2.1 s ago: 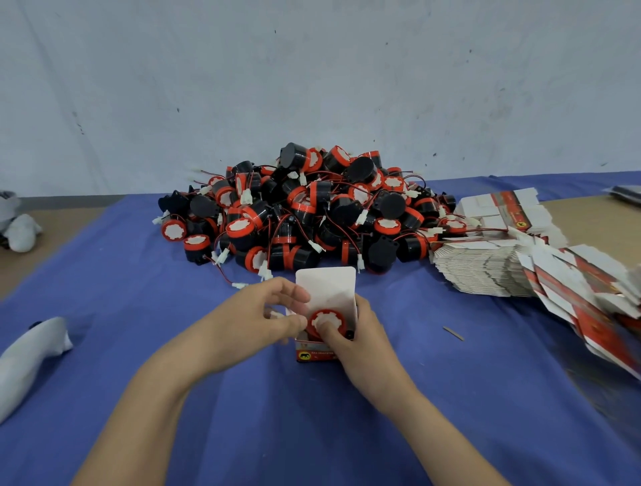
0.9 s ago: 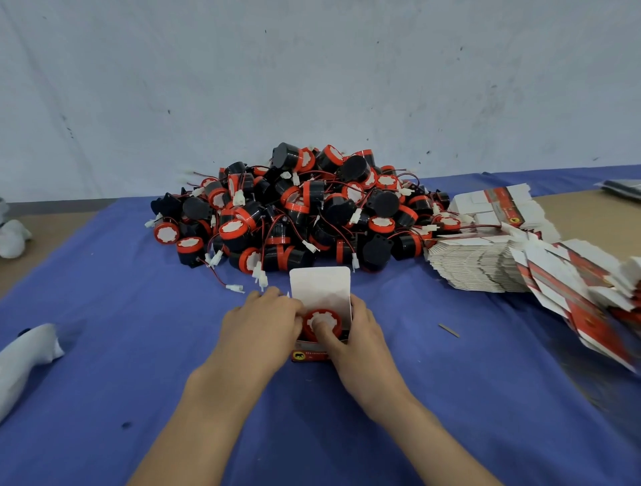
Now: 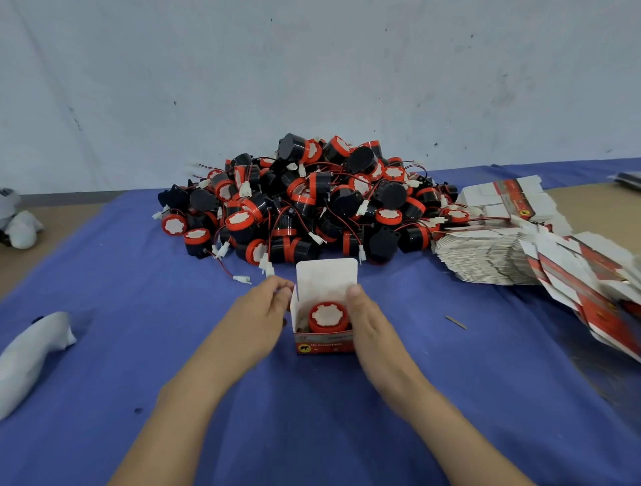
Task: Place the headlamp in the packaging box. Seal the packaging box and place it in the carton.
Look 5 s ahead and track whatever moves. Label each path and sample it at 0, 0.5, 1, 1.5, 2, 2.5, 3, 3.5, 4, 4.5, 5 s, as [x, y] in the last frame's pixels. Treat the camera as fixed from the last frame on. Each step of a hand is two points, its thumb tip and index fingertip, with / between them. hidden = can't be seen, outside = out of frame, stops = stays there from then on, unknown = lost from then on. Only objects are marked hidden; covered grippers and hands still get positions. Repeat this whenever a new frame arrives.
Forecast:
red and white packaging box: [325, 319] [333, 320] [335, 329] [332, 329] [334, 329] stops
left hand: [286, 283]/[299, 292] [315, 304]/[322, 289] [312, 304]/[321, 304] [321, 310]/[326, 305] [297, 324]/[315, 302] [307, 318]/[324, 323] [331, 336]/[336, 325] [326, 318]/[333, 309] [326, 324]/[329, 322] [319, 334]/[331, 317] [320, 343]/[334, 337]
right hand: [351, 284]/[324, 294] [345, 305]/[344, 285] [340, 304]/[340, 298] [349, 323]/[340, 300] [349, 329]/[342, 298] [346, 330]/[331, 302] [345, 338]/[332, 307] [348, 319]/[329, 302] [354, 326]/[342, 308] [356, 333]/[341, 317] [356, 342]/[342, 322]

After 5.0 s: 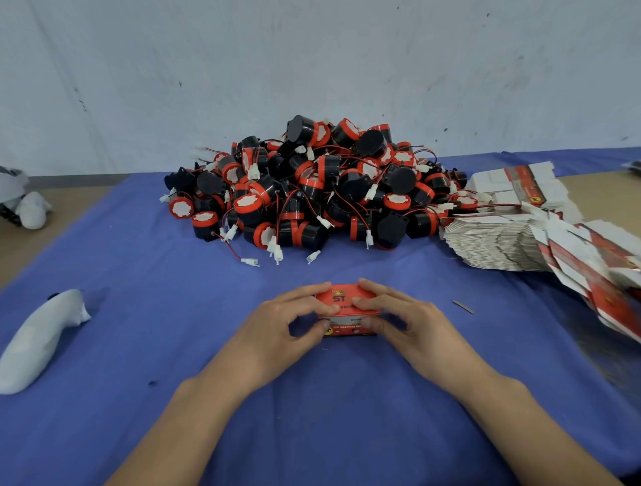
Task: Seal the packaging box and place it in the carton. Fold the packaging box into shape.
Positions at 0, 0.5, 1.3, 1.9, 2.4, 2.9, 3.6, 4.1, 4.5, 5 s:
red and white packaging box: [347, 311] [350, 302] [358, 283] [466, 321] hidden hidden hidden hidden hidden hidden
red and white packaging box: [588, 275] [588, 275] [588, 275] [588, 275] [588, 275] [588, 275] [588, 275] [588, 275] [586, 285] [486, 223]
left hand: [329, 323]/[343, 317] [327, 274]/[340, 273] [331, 242]/[353, 258] [439, 295]/[456, 298] unknown
right hand: [365, 322]/[350, 303] [372, 287]/[356, 282] [382, 254]/[354, 266] [492, 282]/[462, 300] outside [640, 306]/[608, 291] [549, 249]/[512, 255] [581, 296]/[571, 288] [572, 304]/[549, 288] [463, 258]/[449, 229]

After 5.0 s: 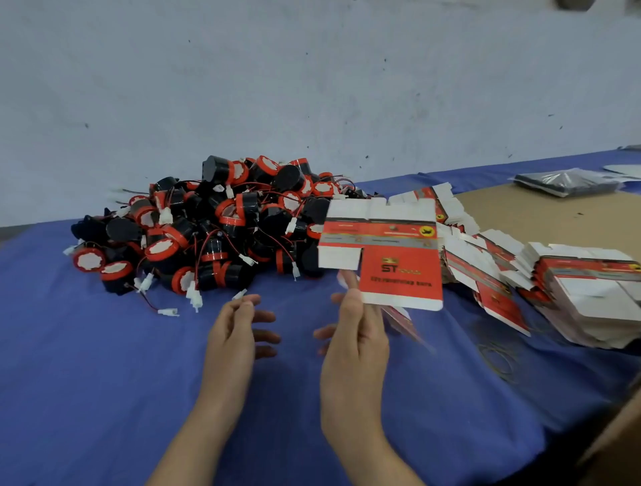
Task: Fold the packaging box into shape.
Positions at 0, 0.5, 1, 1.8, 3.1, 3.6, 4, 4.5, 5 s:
red and white packaging box: [383, 251] [270, 295] [249, 289] [277, 321] [297, 316] [317, 319] [294, 313] [303, 295] [291, 310]
flat red and white box blank: [403, 323] [409, 334] stops
left hand: [245, 302]/[259, 297] [238, 301]/[255, 297] [225, 300]/[231, 292] [284, 323]/[295, 295] [286, 319]/[253, 261] [277, 290]/[271, 280] [267, 294]/[267, 290] [301, 308]/[293, 265] [279, 294]/[259, 264]
right hand: [356, 290]/[343, 263] [281, 331]/[256, 346] [358, 306]/[365, 277] [266, 308]/[296, 269] [318, 288]/[283, 279] [338, 286]/[300, 301] [335, 288]/[319, 283] [318, 287]/[314, 251] [319, 278]/[307, 253]

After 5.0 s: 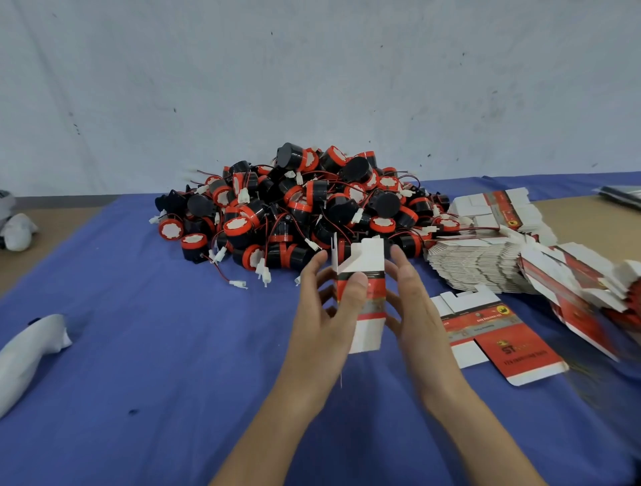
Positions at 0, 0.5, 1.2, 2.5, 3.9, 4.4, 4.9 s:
red and white packaging box: [362, 296] [367, 299] [346, 284] [355, 317] [371, 323] [358, 320] [350, 308]
left hand: [364, 276]/[340, 247] [363, 284]/[354, 252] [365, 289]/[326, 244] [359, 286]/[356, 261] [359, 286]/[371, 284] [359, 308]/[352, 282] [328, 275]/[319, 253]
right hand: [404, 266]/[387, 241] [388, 280]/[372, 255] [403, 264]/[408, 236] [380, 284]/[349, 280] [379, 315]/[363, 281] [336, 332]/[355, 264] [330, 342]/[368, 254]

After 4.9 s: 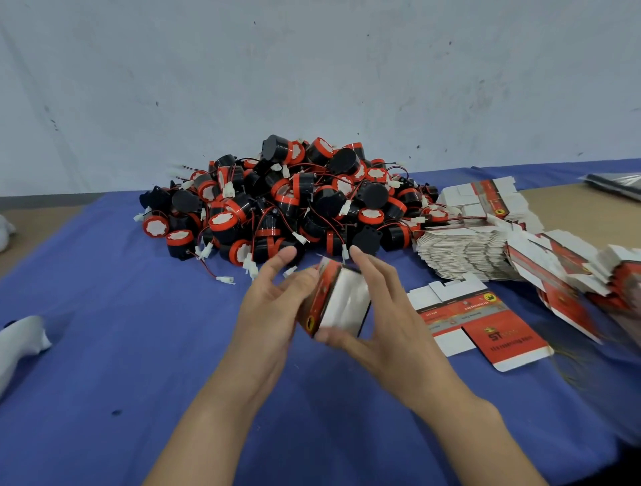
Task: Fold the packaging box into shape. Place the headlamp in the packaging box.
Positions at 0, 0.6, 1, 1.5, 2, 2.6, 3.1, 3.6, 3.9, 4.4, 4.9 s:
red and white packaging box: [335, 300] [314, 305] [314, 305] [336, 294] [311, 316] stops
red and black headlamp: hidden hidden hidden hidden hidden [278, 180] [442, 239] [401, 263] [370, 271] [358, 252] [315, 283]
left hand: [313, 266]/[303, 245] [335, 332]/[342, 326] [338, 325]/[339, 330] [334, 273]/[337, 282] [259, 220]/[253, 213] [254, 151]/[261, 160] [412, 240]/[427, 237] [377, 263]/[371, 261] [342, 260]/[342, 258] [333, 257]/[325, 238] [288, 251]/[304, 250]
right hand: [314, 334]/[352, 244] [341, 352]/[338, 283] [344, 347]/[342, 279] [330, 334]/[345, 275] [362, 282]/[386, 235] [402, 273]/[419, 233] [463, 224]/[409, 223] [428, 235]/[373, 254] [399, 244]/[349, 252] [369, 253]/[370, 236] [347, 275]/[351, 248]

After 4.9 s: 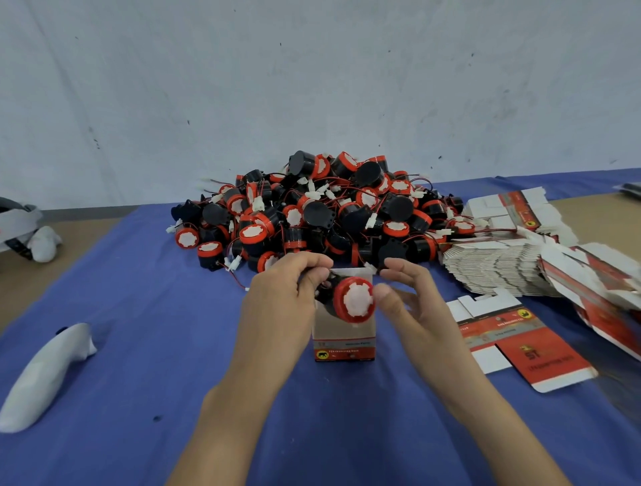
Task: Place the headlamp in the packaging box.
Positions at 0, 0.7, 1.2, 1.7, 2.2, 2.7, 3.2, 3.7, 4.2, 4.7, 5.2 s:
red and white packaging box: [345, 333] [347, 331] [364, 343] [364, 343] [364, 343] [364, 343] [364, 343] [343, 337] [346, 331] [347, 334] [347, 328]
red and black headlamp: [349, 298] [344, 316] [362, 296] [388, 286] [412, 274] [404, 281] [347, 273] [349, 310] [341, 322] stops
left hand: [321, 265]/[339, 265] [333, 286]/[352, 291] [356, 260]/[370, 251] [372, 259]/[387, 253] [384, 270]/[392, 253] [379, 280]/[389, 262] [337, 277]/[349, 268] [334, 310]/[344, 294] [318, 320]/[330, 319] [344, 285]/[346, 275] [319, 297]/[318, 301]
right hand: [382, 291]/[383, 263] [373, 306]/[368, 283] [373, 286]/[351, 276] [405, 269]/[370, 265] [435, 262]/[391, 250] [410, 281]/[392, 273] [403, 278]/[400, 268] [356, 332]/[354, 301] [347, 318]/[356, 305] stops

